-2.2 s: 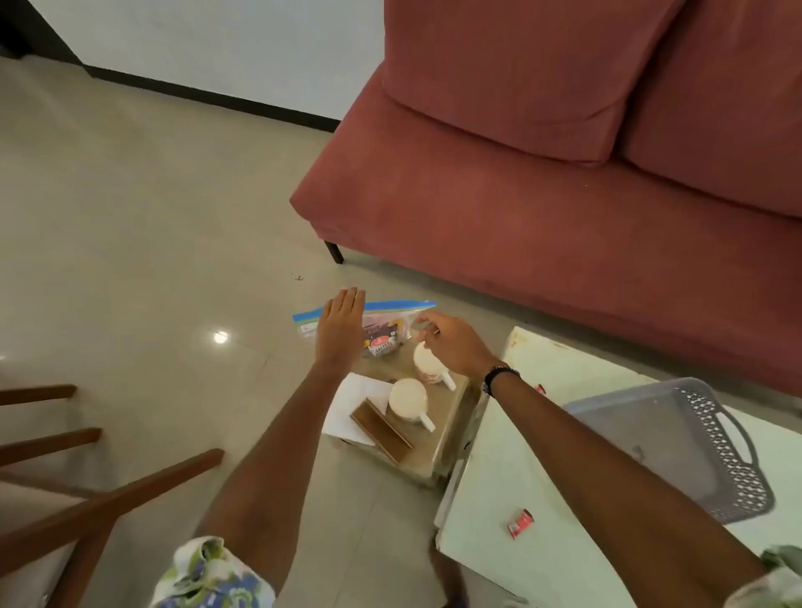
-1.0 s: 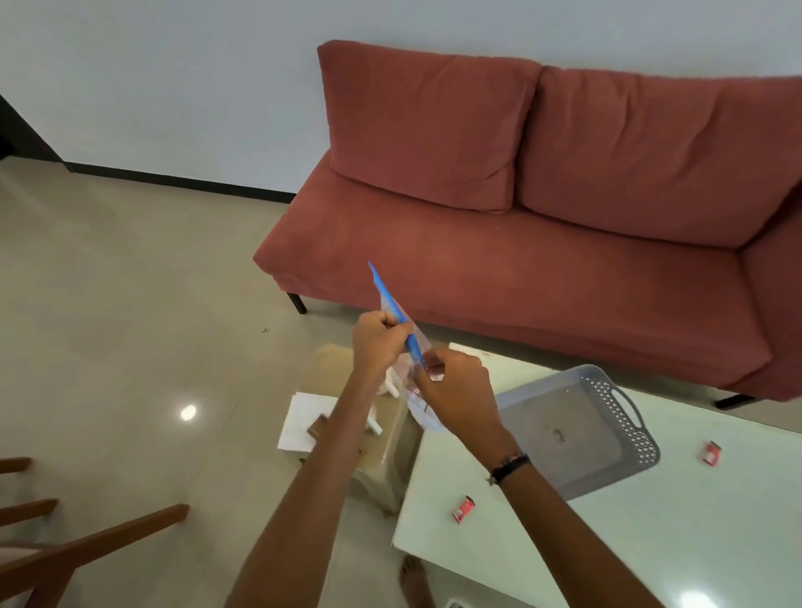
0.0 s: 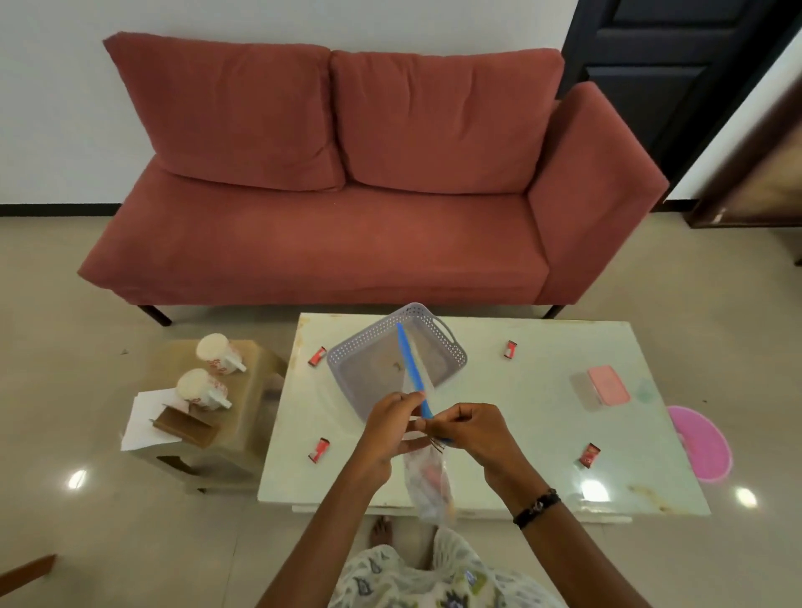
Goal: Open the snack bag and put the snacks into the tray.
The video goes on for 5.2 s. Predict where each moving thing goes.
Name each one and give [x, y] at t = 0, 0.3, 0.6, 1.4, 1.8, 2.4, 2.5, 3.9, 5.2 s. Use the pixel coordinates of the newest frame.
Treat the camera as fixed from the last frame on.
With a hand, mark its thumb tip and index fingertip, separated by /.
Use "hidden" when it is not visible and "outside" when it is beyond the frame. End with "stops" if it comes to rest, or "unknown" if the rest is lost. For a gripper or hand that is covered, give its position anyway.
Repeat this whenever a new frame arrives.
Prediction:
clear zip bag with blue seal: [421, 420] [409, 422] [406, 426] [394, 384] [394, 380] [391, 375] [394, 378] [385, 386] [398, 408]
left hand: [423, 393]/[428, 405] [414, 407]/[421, 415] [404, 414]/[407, 418] [394, 399]/[399, 416] [398, 394]/[397, 404] [391, 394]/[395, 406] [388, 396]/[385, 404] [390, 400]/[384, 417] [373, 389]/[375, 403]
right hand: [417, 426]/[430, 433] [401, 431]/[417, 432] [405, 425]/[415, 435] [398, 410]/[397, 426] [403, 400]/[403, 414] [398, 379]/[402, 398] [397, 384]/[407, 401] [393, 408]/[406, 413] [422, 383]/[422, 384]

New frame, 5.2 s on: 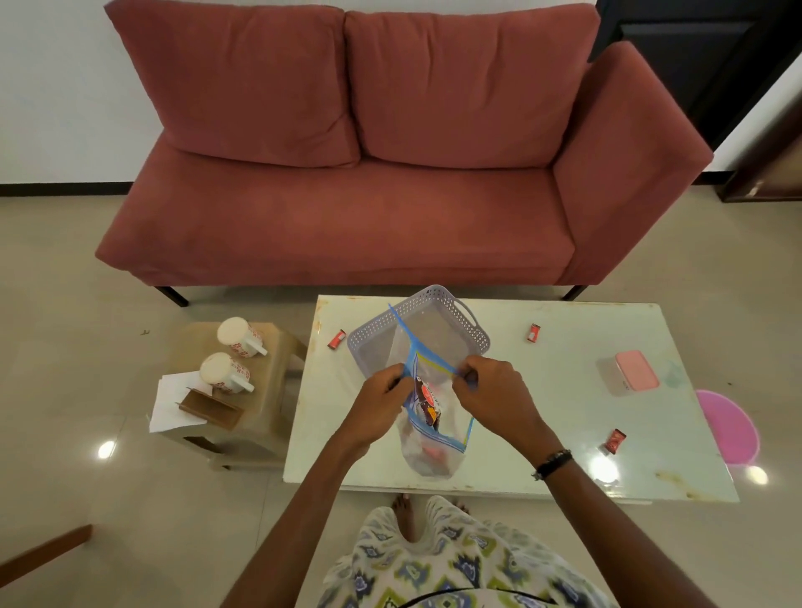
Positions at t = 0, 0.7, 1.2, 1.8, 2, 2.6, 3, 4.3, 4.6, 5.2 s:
clear zip bag with blue seal: [432, 401] [438, 420] [414, 401] [435, 411] [427, 422] [436, 425] [417, 401] [412, 322] [420, 327] [411, 331]
salted peanuts packet: [427, 404] [433, 415] [430, 399] [426, 412] [408, 435] [412, 436] [426, 390] [457, 309] [448, 311] [446, 305]
red and yellow bhujia packet: hidden hidden hidden [410, 386] [408, 389] [401, 396] hidden [394, 326] [403, 325] [395, 332]
left hand: [406, 381]/[408, 395] [409, 391]/[409, 408] [394, 373]/[378, 365] [387, 352]/[390, 358] [387, 361]/[387, 368] [386, 363]/[383, 366] [371, 349]/[374, 352] [372, 303]/[367, 301] [382, 303]/[379, 302] [390, 319]/[377, 312]
right hand: [458, 376]/[457, 377] [429, 341]/[431, 344] [430, 352]/[432, 361] [474, 362]/[471, 356] [439, 418]/[421, 419] [447, 438]/[441, 443] [428, 378]/[431, 370] [464, 294]/[462, 294] [453, 295]/[453, 295] [454, 290]/[457, 287]

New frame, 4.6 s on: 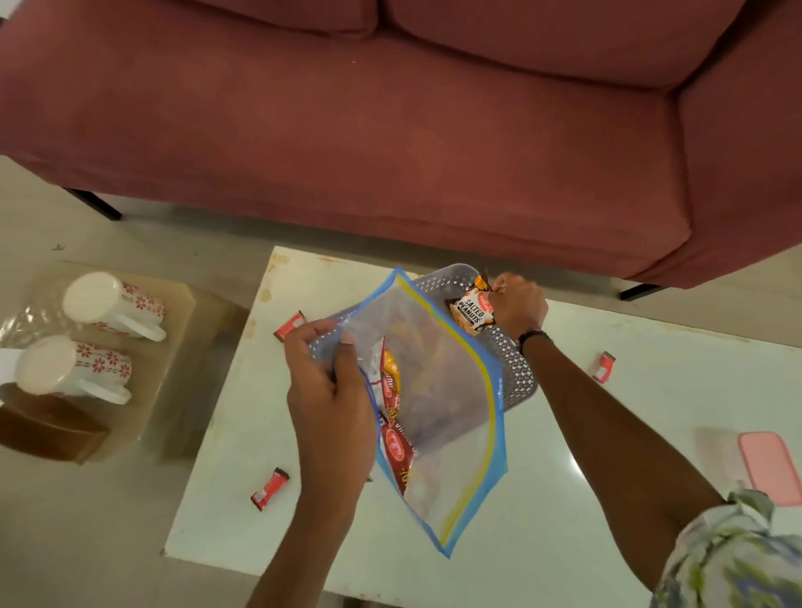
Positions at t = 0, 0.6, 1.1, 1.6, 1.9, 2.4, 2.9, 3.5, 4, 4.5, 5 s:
clear zip bag with blue seal: [426, 407] [404, 407] [386, 540] [383, 533] [384, 543] [411, 432] [424, 398] [419, 400] [407, 427] [395, 454] [384, 478]
red and yellow bhujia packet: [388, 380] [368, 388] [348, 431] [354, 463] [367, 455] [515, 365] [521, 345] [500, 354] [508, 362] stops
red and yellow bhujia packet: [396, 451] [384, 459] [349, 526] [340, 536] [342, 529] [373, 481] [401, 439] [393, 430] [382, 446] [383, 461] [386, 424]
left hand: [345, 331]/[340, 326] [360, 368]/[332, 345] [325, 438]/[315, 419] [293, 455]/[292, 429] [304, 433]/[307, 411] [331, 369]/[330, 347] [352, 354]/[346, 335] [358, 362]/[339, 346] [337, 395]/[334, 380] [314, 425]/[314, 399] [301, 417]/[298, 389]
right hand: [492, 293]/[491, 290] [501, 296]/[508, 289] [373, 415]/[365, 413] [385, 498]/[371, 494] [388, 423]/[378, 428] [540, 341]/[577, 349] [543, 330]/[546, 339] [516, 344]/[524, 341] [456, 372]/[441, 369] [367, 437]/[372, 440] [390, 425]/[364, 404]

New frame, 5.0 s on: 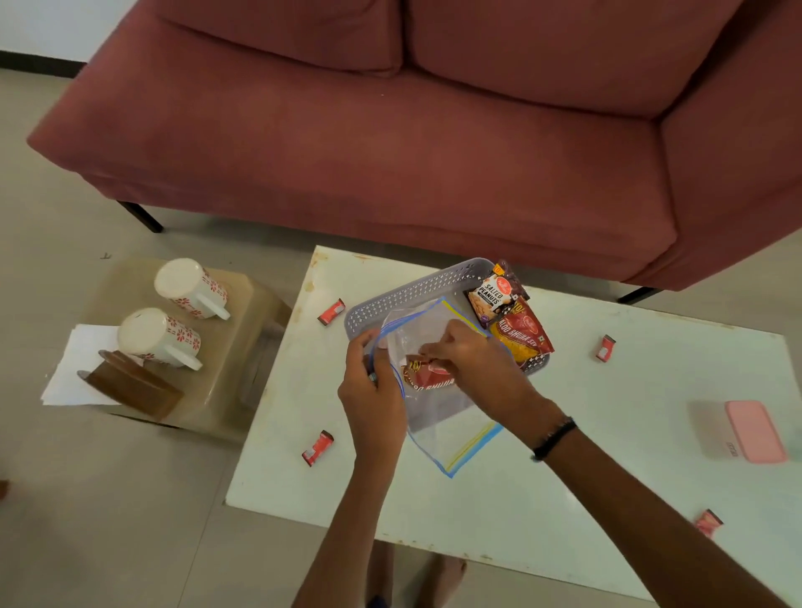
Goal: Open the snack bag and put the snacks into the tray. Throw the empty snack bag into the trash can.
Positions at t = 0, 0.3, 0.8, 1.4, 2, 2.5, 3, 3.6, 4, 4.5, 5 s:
clear zip bag with blue seal: [441, 391] [454, 364] [435, 345] [440, 350] [448, 344] [533, 302] [704, 443] outside outside outside outside
red and yellow bhujia packet: [430, 372] [466, 339] [564, 242] [484, 326] [490, 329] hidden hidden [489, 332] stops
left hand: [379, 343]/[373, 327] [393, 315]/[393, 305] [385, 315]/[383, 300] [399, 315]/[390, 306] [402, 310]/[397, 300] [484, 276]/[485, 263] [570, 397]/[556, 365] outside outside outside outside
right hand: [439, 363]/[417, 348] [500, 312]/[495, 302] [617, 211]/[613, 206] [504, 303]/[499, 300] [511, 323]/[516, 304] [536, 384]/[533, 374] outside/[798, 342] outside outside outside outside

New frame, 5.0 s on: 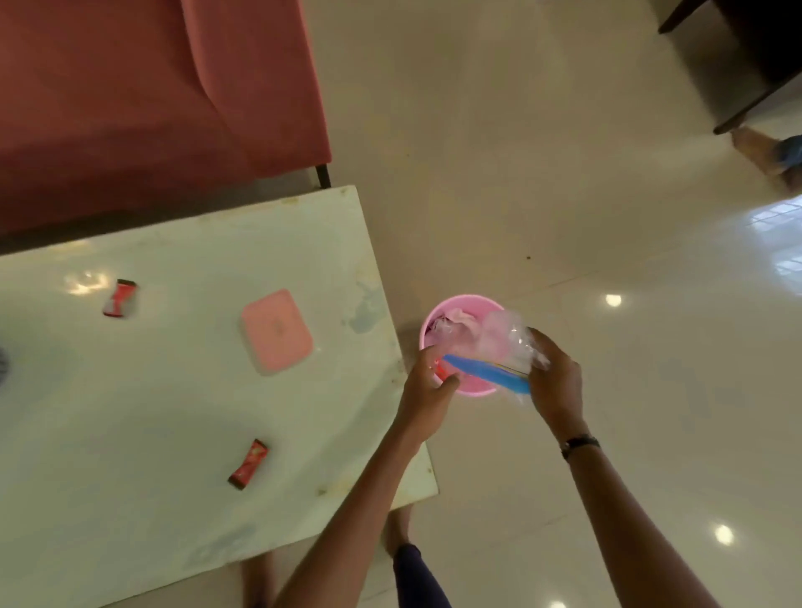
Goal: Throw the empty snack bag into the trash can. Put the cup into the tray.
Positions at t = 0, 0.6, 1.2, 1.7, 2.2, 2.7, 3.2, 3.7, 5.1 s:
clear zip bag with blue seal: [486, 353] [450, 336] [443, 363] [443, 363] [443, 363] hidden hidden hidden hidden
left hand: [459, 378]/[452, 349] [455, 354]/[447, 335] [398, 337]/[398, 316] [20, 430]/[16, 400] outside outside outside outside outside
right hand: [544, 370]/[526, 331] [454, 374]/[450, 341] [430, 334]/[433, 312] [98, 395]/[82, 378] outside outside outside outside outside

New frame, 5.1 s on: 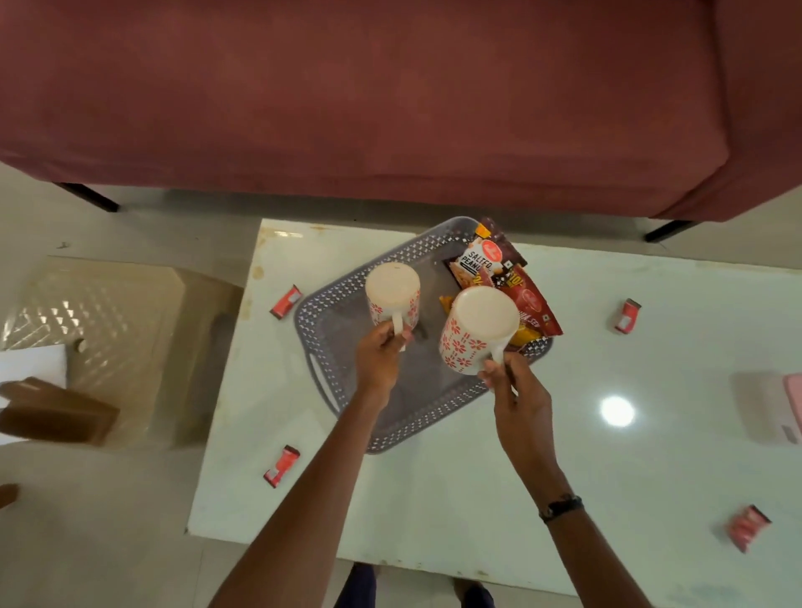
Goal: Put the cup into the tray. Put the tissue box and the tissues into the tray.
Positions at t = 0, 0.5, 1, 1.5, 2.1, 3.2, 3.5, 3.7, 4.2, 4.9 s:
white mug with red flowers: [479, 328] [447, 334] [424, 351] [424, 358] [426, 357] [329, 309] stops
brown wooden tissue holder: [53, 412] [53, 412] [53, 412] [53, 412] [53, 412] [53, 412] [41, 404] [33, 394] [288, 340] [355, 369]
left hand: [410, 331]/[413, 328] [410, 327]/[418, 316] [412, 340]/[405, 326] [414, 360]/[398, 332] [411, 362]/[393, 335] [32, 446]/[17, 445] [34, 430]/[15, 415] [19, 421]/outside [263, 365]/[243, 329] [344, 381]/[331, 356]
right hand: [491, 365]/[487, 359] [466, 367]/[465, 366] [443, 383]/[441, 383] [440, 412]/[440, 399] [445, 405]/[447, 397] [33, 418]/[53, 407] [44, 407]/[60, 412] [31, 401]/[50, 412] [300, 374]/[298, 372] [379, 386]/[376, 385]

